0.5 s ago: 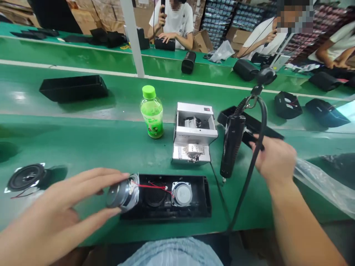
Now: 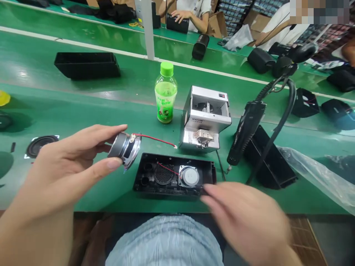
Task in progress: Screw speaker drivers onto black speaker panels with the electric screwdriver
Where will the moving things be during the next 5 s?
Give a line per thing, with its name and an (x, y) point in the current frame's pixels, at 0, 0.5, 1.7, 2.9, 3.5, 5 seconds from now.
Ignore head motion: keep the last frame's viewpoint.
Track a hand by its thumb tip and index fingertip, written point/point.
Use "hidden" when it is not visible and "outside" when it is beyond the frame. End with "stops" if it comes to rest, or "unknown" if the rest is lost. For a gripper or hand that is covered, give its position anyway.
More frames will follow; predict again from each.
black electric screwdriver: (246, 133) (246, 133) (246, 133) hidden (265, 95) hidden
black speaker panel: (175, 176) (165, 175) (183, 173) (188, 179) (186, 179) (185, 178)
round speaker driver with red wire: (125, 149) hidden (167, 171) (174, 176) (174, 177) (175, 174)
right hand: (216, 197)/(213, 194) (180, 173)/(171, 163) (202, 182)/(196, 181) unknown

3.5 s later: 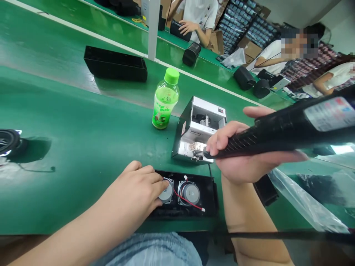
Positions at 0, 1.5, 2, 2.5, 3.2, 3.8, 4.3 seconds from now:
black electric screwdriver: (286, 130) hidden (240, 156) (245, 162) (267, 141) (280, 128) (258, 236)

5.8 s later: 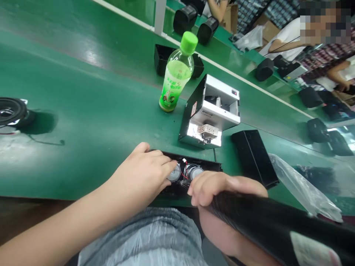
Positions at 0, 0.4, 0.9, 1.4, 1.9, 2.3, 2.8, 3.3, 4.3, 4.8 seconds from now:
black electric screwdriver: (275, 225) (345, 109) (316, 102) (336, 120) (328, 104) (324, 105) (333, 90) (325, 71) (271, 149) (236, 135)
black speaker panel: (182, 174) (183, 175) (191, 177) (191, 178) (190, 177) (190, 176) (191, 177) (190, 178) (188, 179) (185, 177)
left hand: (168, 178)/(174, 170) (159, 195)/(152, 137) (171, 205)/(164, 137) (171, 203)/(165, 140) (172, 203)/(166, 139) (172, 203)/(165, 139) (172, 202)/(166, 139) (172, 204)/(165, 140) (173, 206)/(167, 139) (173, 206)/(170, 139)

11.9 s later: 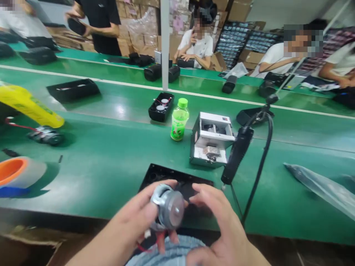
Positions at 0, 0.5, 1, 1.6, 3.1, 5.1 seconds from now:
black speaker panel: (180, 188) (180, 188) (180, 188) (169, 188) (174, 187) hidden
round speaker driver with red wire: (168, 208) (200, 205) (190, 191) (189, 189) (190, 192) (192, 194)
round speaker driver with red wire: (48, 136) hidden hidden hidden hidden (29, 124)
left hand: (153, 203)/(171, 183) (184, 219)/(187, 221) (160, 203)/(148, 156) (160, 201)/(157, 162) (164, 202)/(159, 161) (36, 118)/(33, 116)
right hand: (189, 254)/(195, 196) (198, 228)/(195, 196) (192, 203)/(188, 184) (195, 198)/(189, 184) (198, 202)/(189, 186) unknown

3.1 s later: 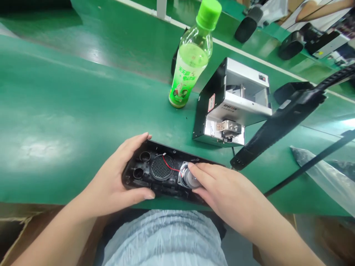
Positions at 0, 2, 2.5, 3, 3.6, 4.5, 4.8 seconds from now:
black speaker panel: (169, 172) hidden (174, 179) (176, 168) (174, 175) (165, 172) (163, 171)
round speaker driver with red wire: hidden hidden (211, 218) (271, 180) (274, 201) (160, 171) (158, 170)

